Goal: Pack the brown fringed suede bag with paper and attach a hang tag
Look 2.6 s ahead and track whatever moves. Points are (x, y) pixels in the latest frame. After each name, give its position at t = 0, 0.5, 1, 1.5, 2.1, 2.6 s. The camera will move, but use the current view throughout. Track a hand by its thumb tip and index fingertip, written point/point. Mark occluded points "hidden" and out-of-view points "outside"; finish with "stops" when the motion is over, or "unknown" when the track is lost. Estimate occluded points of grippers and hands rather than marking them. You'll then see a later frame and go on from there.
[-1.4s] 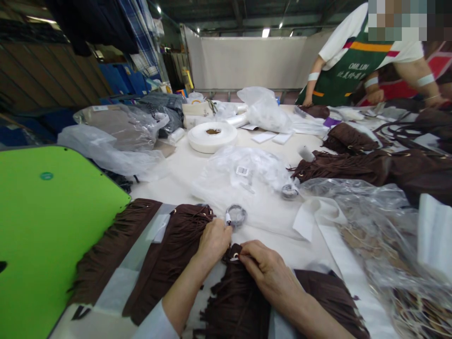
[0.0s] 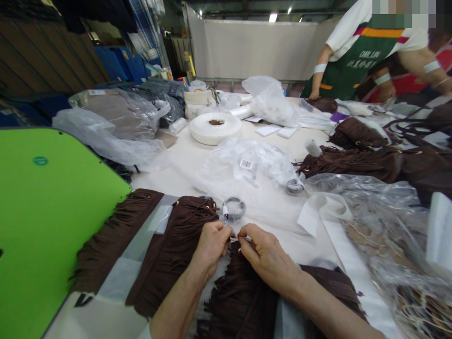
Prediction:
left hand: (232, 230)/(228, 240) (229, 233)/(224, 247) stops

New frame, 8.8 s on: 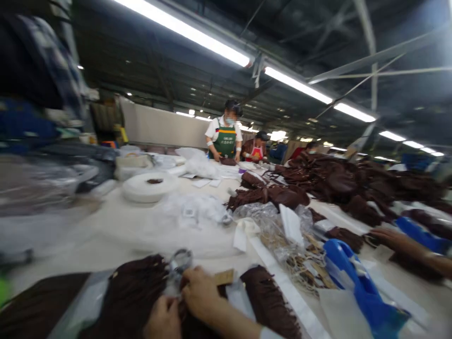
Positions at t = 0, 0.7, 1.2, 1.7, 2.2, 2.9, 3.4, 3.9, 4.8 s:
brown fringed suede bag: (244, 309) (235, 330) (232, 326) (236, 309) (231, 324) (233, 328) outside stops
hang tag with string: (224, 277) (176, 298) (175, 299) (174, 302) (175, 295) (178, 301) (182, 301) (197, 322) (181, 323)
right hand: (188, 292)/(181, 290) (178, 296)/(173, 300) (184, 296)/(176, 298) (185, 298)/(176, 299) (186, 296)/(178, 299) (191, 302)/(181, 298) (201, 292)/(194, 295) (196, 324)/(194, 325) (174, 303)/(175, 318)

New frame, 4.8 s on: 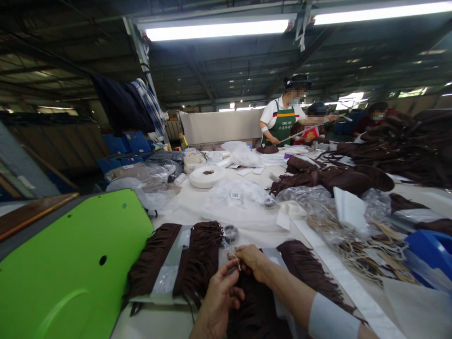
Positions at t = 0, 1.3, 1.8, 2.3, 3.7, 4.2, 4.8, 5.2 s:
brown fringed suede bag: (277, 292) (277, 292) (289, 310) (286, 312) (293, 323) (292, 324) (288, 330) (284, 319)
hang tag with string: (234, 261) hidden (220, 315) stops
right hand: (228, 248)/(230, 256) (262, 246)/(258, 246) (327, 289)/(318, 275) (326, 295)/(315, 280) (348, 324)/(336, 291) outside outside (303, 314)/(301, 278)

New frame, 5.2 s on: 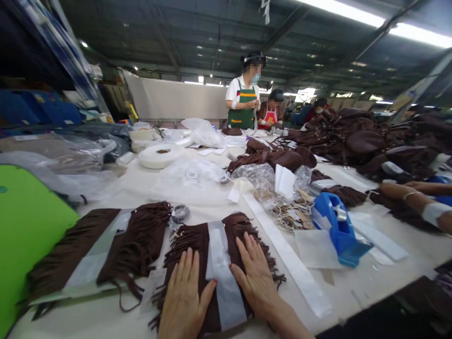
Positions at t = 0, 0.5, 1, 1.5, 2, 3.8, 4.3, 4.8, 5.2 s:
brown fringed suede bag: (218, 273) (215, 250) (216, 236) (210, 230) (209, 227) (211, 229) (213, 227) (214, 233) (214, 237)
coiled strap in clear plastic: (180, 214) (180, 214) (180, 214) (179, 217) (190, 221) (186, 233) (190, 234) (194, 242) (199, 246)
left hand: (209, 280)/(197, 253) (173, 230)/(175, 224) (179, 209)/(178, 211) (184, 229)/(190, 225) (176, 239)/(171, 245) unknown
right hand: (234, 265)/(236, 239) (246, 232)/(244, 218) (221, 202)/(217, 203) (181, 211)/(173, 210) (193, 209)/(191, 213) (195, 231)/(197, 226) (195, 226)/(197, 229) (198, 240)/(200, 239) (198, 238)/(199, 238)

